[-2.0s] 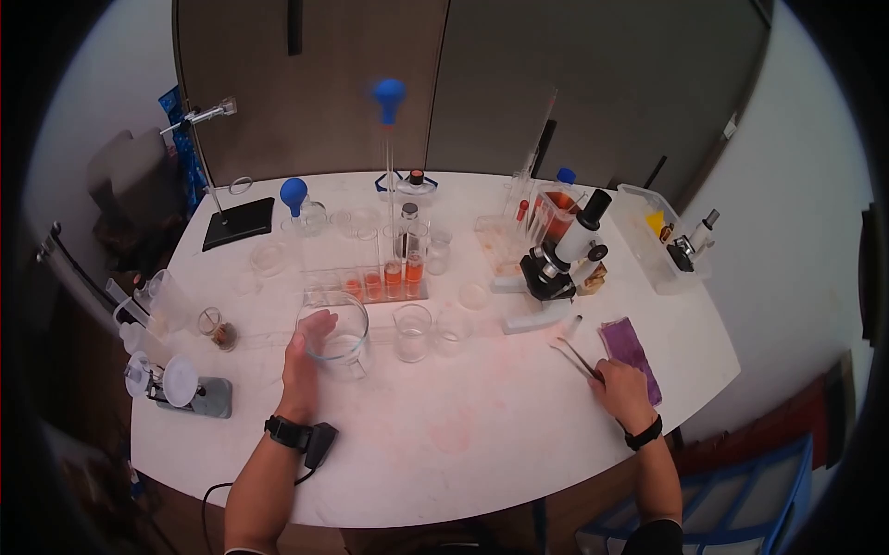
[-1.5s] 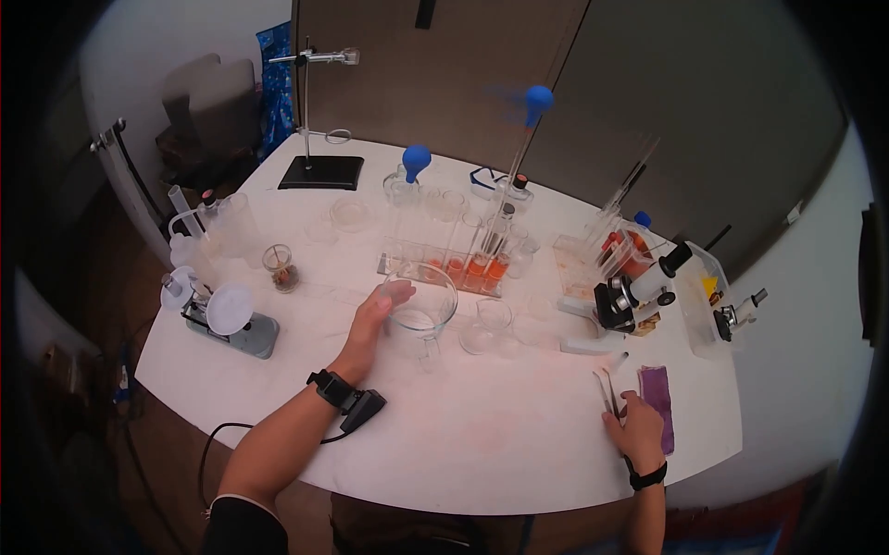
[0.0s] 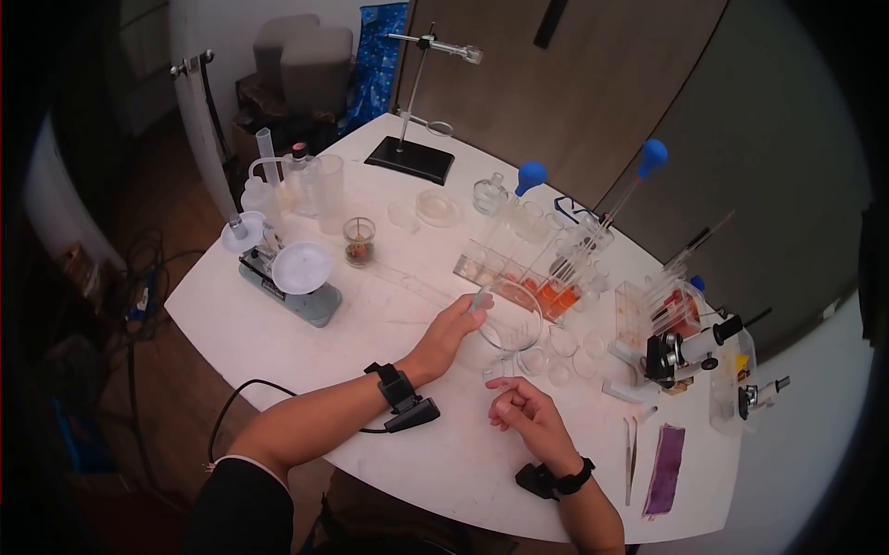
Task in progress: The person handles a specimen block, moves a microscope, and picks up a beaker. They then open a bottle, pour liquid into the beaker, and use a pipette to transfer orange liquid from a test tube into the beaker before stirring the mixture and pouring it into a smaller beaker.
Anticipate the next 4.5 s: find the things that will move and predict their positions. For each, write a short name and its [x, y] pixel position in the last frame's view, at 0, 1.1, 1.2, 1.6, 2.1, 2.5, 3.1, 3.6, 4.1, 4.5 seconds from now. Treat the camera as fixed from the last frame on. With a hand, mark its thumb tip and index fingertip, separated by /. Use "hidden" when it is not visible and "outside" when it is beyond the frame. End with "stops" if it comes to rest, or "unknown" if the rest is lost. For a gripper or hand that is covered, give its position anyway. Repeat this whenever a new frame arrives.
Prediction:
left hand: [480, 311]/[493, 303] [242, 135]/[244, 124] [250, 158]/[252, 148] [255, 175]/[251, 177] [253, 149]/[253, 147] [255, 167]/[250, 168] [263, 174]/[256, 173] [254, 165]/[249, 158] [267, 165]/[269, 159] [326, 212]/[325, 194]
right hand: [497, 411]/[492, 385] [516, 423]/[507, 423] stops

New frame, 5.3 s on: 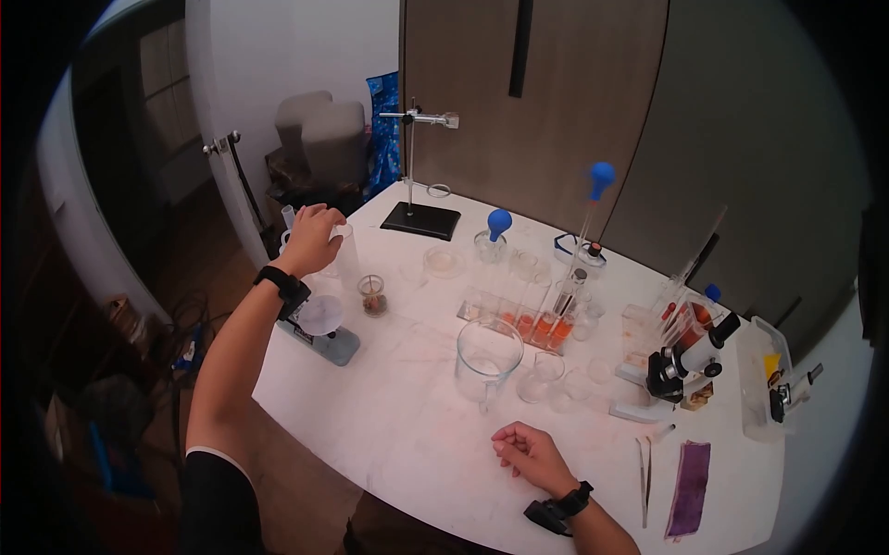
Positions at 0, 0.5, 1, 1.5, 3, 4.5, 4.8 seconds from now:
left hand: [337, 239]/[342, 226] [331, 239]/[331, 240] [337, 241]/[329, 238] [337, 240]/[331, 237] [453, 325]/[477, 330] [458, 327]/[487, 339] [459, 328]/[486, 341]

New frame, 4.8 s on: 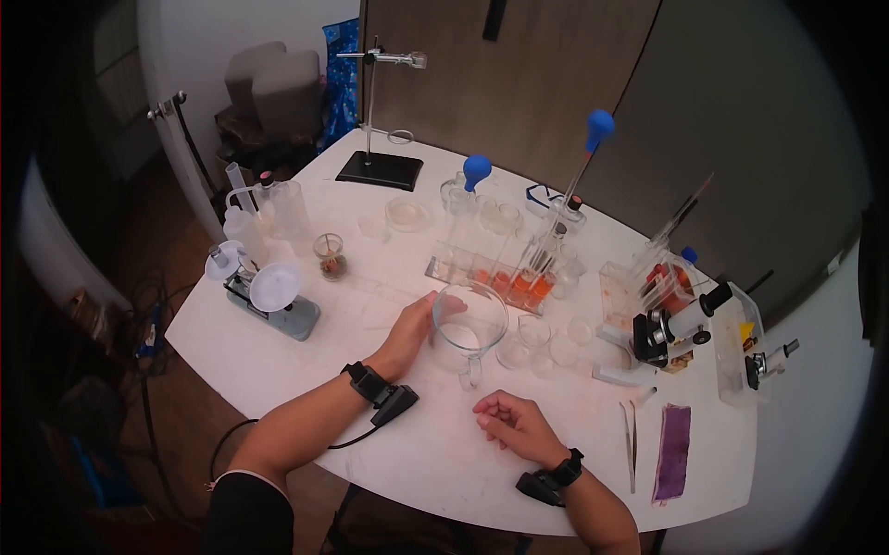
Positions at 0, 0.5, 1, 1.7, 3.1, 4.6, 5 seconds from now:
left hand: [432, 292]/[462, 305] [432, 292]/[461, 305] [436, 296]/[459, 308] [437, 305]/[458, 309] [403, 286]/[415, 289] [449, 171]/[446, 163] [461, 184]/[463, 173]

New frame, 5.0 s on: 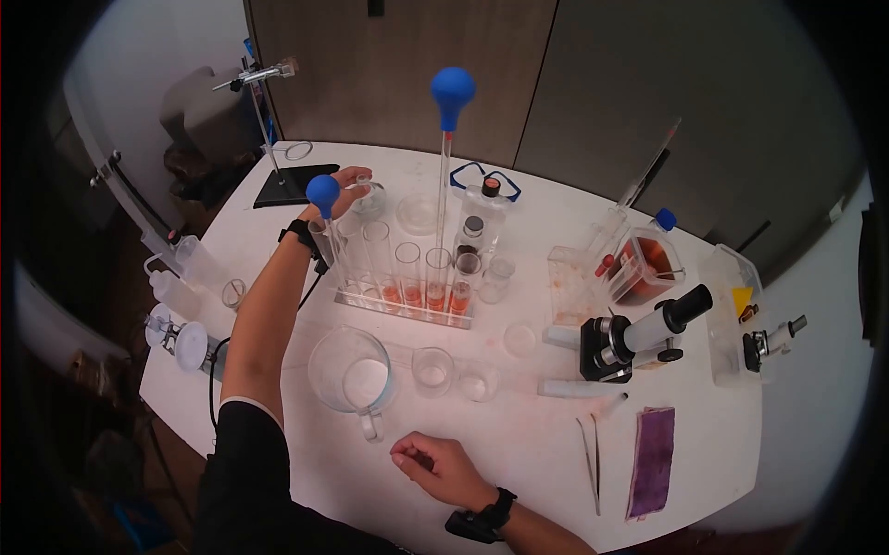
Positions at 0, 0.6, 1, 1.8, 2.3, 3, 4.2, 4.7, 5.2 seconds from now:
clear glass alcohol lamp: [368, 200] [363, 202] [339, 180] [248, 181] [207, 388] [297, 470] [319, 445] [331, 447] [337, 447]
clear plastic storage bin: [735, 318] [735, 318] [735, 318] [735, 318] [735, 318] [735, 318] [733, 336] [722, 391] [712, 428]
left hand: [367, 187]/[370, 173] [359, 189]/[360, 180] [332, 164]/[334, 157] [230, 152]/[232, 144] [189, 382]/[184, 359] [296, 482]/[284, 464] [319, 450]/[312, 426] [328, 451]/[318, 435] [337, 453]/[327, 435]
right hand: [398, 459]/[398, 456] [398, 458]/[399, 455] [399, 460]/[400, 457] [405, 463]/[406, 461] [405, 466]/[406, 462] [492, 528]/[495, 494] [739, 393]/[743, 398] [723, 471]/[726, 476] [700, 519]/[703, 526]

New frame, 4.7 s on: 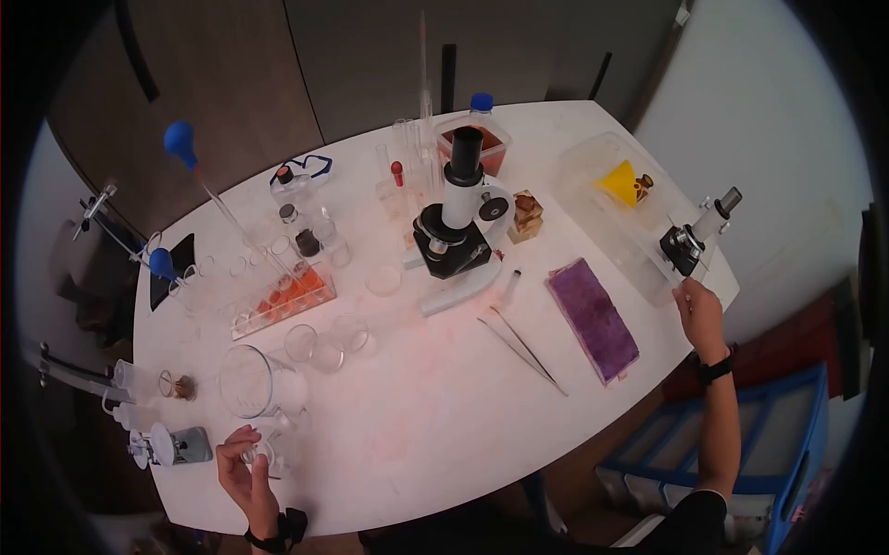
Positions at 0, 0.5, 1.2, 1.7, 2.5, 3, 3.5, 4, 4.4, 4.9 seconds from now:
clear plastic storage bin: [632, 219] [639, 256] [637, 262] stops
yellow plastic funnel: [618, 183] [618, 183] [618, 183] [618, 183] [618, 183] [618, 183] [618, 183] [633, 231] [630, 229] [634, 206]
left hand: [262, 456]/[251, 447] [266, 453]/[254, 443] [271, 452]/[260, 442] [269, 449]/[260, 437] [273, 451]/[264, 440] [278, 457]/[266, 445] stops
right hand: [678, 291]/[686, 293] [684, 349]/[694, 354] [677, 366]/[688, 371] [684, 371]/[694, 374] [689, 370]/[702, 369] [735, 329]/[730, 360] [680, 200]/[677, 208] [653, 216]/[657, 212] [650, 223]/[650, 219] [657, 201]/[659, 201]

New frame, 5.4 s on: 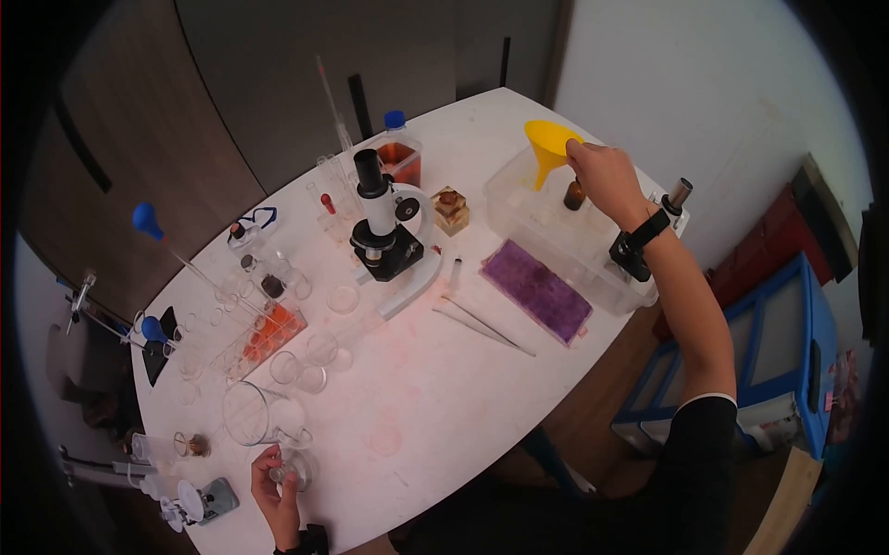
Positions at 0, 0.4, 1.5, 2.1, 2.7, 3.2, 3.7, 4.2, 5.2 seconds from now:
clear glass alcohol lamp: [293, 469] [292, 470] [294, 486] [295, 482] [298, 484] [310, 489] stops
yellow plastic funnel: [550, 147] [558, 150] [542, 170] stops
left hand: [294, 474]/[280, 463] [295, 478]/[281, 466] [306, 502]/[275, 471] [321, 499]/[278, 462] [331, 496]/[288, 464] [335, 509]/[290, 478] [317, 523]/[290, 504] [320, 515]/[292, 494] [316, 508]/[294, 492]
right hand: [579, 164]/[579, 159] [593, 186]/[596, 184] [560, 180]/[561, 177] [549, 195]/[554, 180] [589, 324]/[603, 306] [638, 308]/[649, 293] [631, 311]/[642, 299] [630, 304]/[640, 296] [573, 129]/[579, 125]

